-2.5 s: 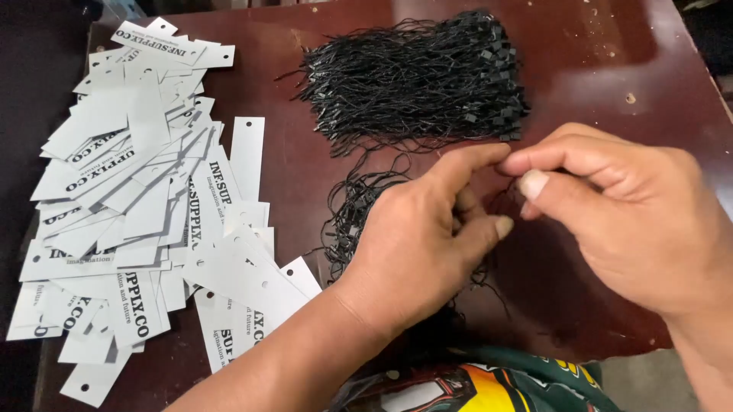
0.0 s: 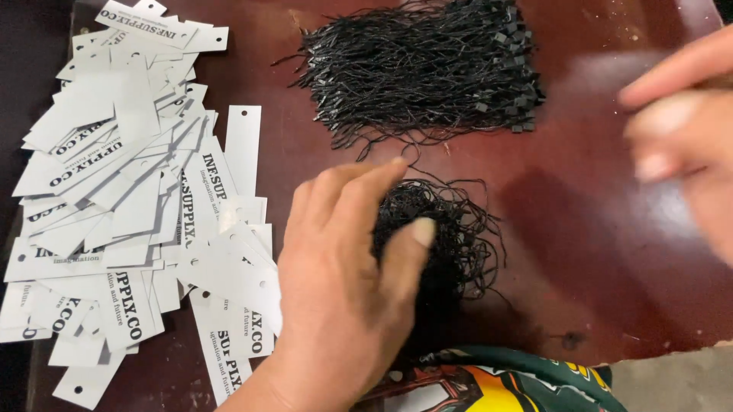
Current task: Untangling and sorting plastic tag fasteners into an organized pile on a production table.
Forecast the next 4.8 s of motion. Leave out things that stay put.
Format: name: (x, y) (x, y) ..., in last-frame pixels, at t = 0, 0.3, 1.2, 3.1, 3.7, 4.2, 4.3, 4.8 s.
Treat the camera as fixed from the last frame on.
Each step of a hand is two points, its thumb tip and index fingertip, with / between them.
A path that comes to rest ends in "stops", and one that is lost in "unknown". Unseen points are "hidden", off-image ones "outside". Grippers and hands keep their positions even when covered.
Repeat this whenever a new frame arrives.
black string tag fastener: hidden (470, 188) (567, 107) hidden (428, 30) hidden hidden hidden
left hand: (421, 227)/(396, 173) (452, 229)/(458, 238) (348, 202)/(316, 167) (317, 11)/(299, 33) (328, 48)/(334, 53) (301, 65)/(301, 33) (338, 120)/(348, 90) (378, 198)/(385, 180)

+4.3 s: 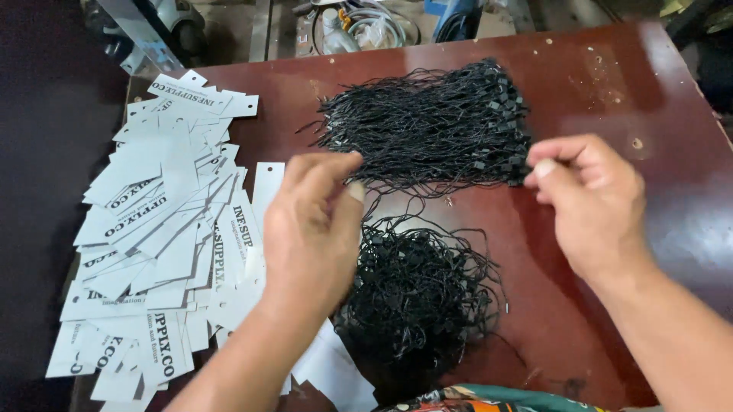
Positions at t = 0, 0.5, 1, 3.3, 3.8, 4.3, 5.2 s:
left hand: (353, 188)/(362, 162) (388, 255)/(394, 238) (387, 255)/(395, 239) (386, 255)/(392, 238) (382, 255)/(391, 234) (403, 285)/(417, 263) (418, 307)/(425, 284)
right hand: (543, 166)/(536, 155) (485, 294)/(482, 286) (508, 274)/(505, 257) (609, 239)/(590, 225) (508, 307)/(491, 293) (474, 323)/(465, 308) (480, 342)/(494, 351)

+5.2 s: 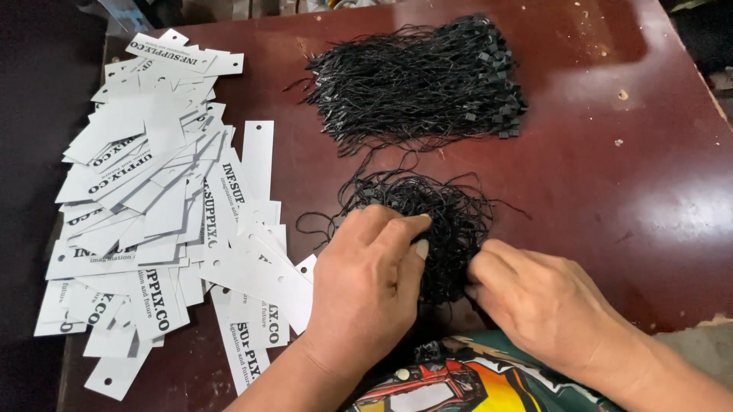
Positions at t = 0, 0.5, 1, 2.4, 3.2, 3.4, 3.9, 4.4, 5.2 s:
black string tag fastener: hidden (473, 222) (538, 177) hidden (423, 71) (420, 73) hidden hidden hidden
left hand: (418, 240)/(425, 219) (438, 207)/(432, 182) (454, 218)/(464, 212) (335, 57)/(292, 75) (325, 93)/(331, 96) (325, 95)/(330, 96) (328, 93)/(327, 88) (393, 139)/(394, 114) (496, 217)/(495, 213)
right hand: (478, 283)/(492, 289) (500, 235)/(485, 230) (648, 135)/(616, 142) (558, 64)/(558, 64) (513, 56)/(516, 48) (511, 56)/(509, 53) (532, 78)/(530, 64) (482, 213)/(486, 222) (524, 219)/(516, 207)

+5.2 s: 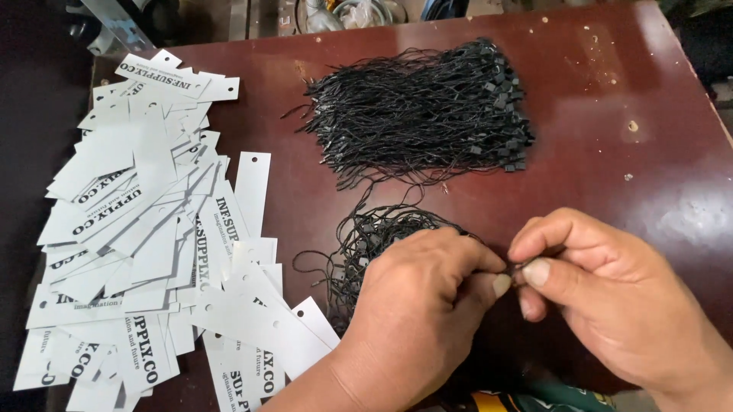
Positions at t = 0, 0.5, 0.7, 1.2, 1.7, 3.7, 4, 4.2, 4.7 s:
black string tag fastener: hidden hidden hidden hidden (498, 275) (585, 230) (527, 189) hidden hidden
left hand: (502, 279)/(502, 273) (477, 270)/(478, 279) (443, 237)/(449, 255) (442, 238)/(450, 256) (444, 245)/(452, 254) (522, 288)/(514, 301) (423, 259)/(426, 271) (413, 261)/(415, 270) (317, 77)/(302, 93)
right hand: (530, 269)/(522, 257) (527, 269)/(515, 253) (504, 281)/(495, 277) (482, 297)/(497, 304) (526, 288)/(518, 285) (643, 191)/(606, 175) unknown

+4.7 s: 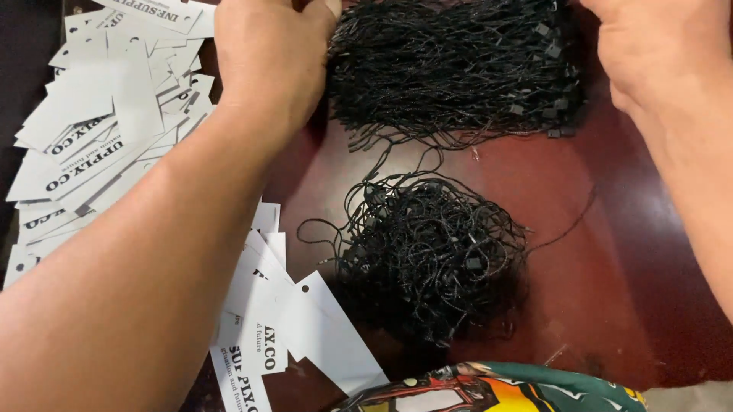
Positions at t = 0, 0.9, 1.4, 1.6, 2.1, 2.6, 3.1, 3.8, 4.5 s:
black string tag fastener: hidden hidden hidden hidden (482, 262) (582, 258) (617, 167) (476, 52) hidden
left hand: (333, 5)/(315, 25) (337, 45)/(340, 44) (388, 154)/(391, 123) (439, 222)/(447, 205) (431, 230)/(437, 213) (432, 234)/(441, 209) (459, 230)/(464, 251) (353, 83)/(349, 77) (378, 120)/(378, 106)
right hand: outside/(591, 7) (563, 3)/outside (537, 198)/(530, 194) (507, 253)/(501, 246) (510, 266)/(497, 254) (717, 235)/(717, 217) outside (598, 35)/(604, 28) (590, 119)/(583, 109)

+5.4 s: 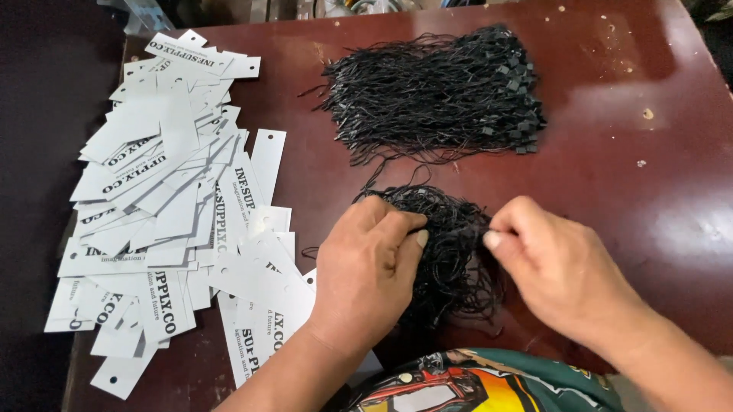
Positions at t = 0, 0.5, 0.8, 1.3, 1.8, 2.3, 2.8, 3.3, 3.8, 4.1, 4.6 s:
black string tag fastener: (481, 232) (493, 230) (491, 233) (500, 241) (507, 238) (534, 207) (551, 206) (516, 114) (490, 86) (498, 53) (450, 67)
left hand: (418, 230)/(420, 225) (417, 232)/(420, 225) (418, 232)/(420, 226) (423, 230)/(417, 212) (479, 244)/(479, 249) (485, 234)/(478, 242) (555, 258)/(551, 202) (382, 161)/(388, 180) (477, 99)/(462, 95) outside/(350, 31) (328, 29)/(321, 64)
right hand: (491, 242)/(499, 241) (524, 229)/(502, 220) (525, 229)/(504, 225) (534, 239)/(516, 237) (535, 230)/(528, 222) (592, 174)/(589, 164) (574, 199)/(566, 176) (646, 68)/(649, 48) (499, 126)/(488, 49) (584, 96)/(553, 107) (586, 106)/(566, 100)

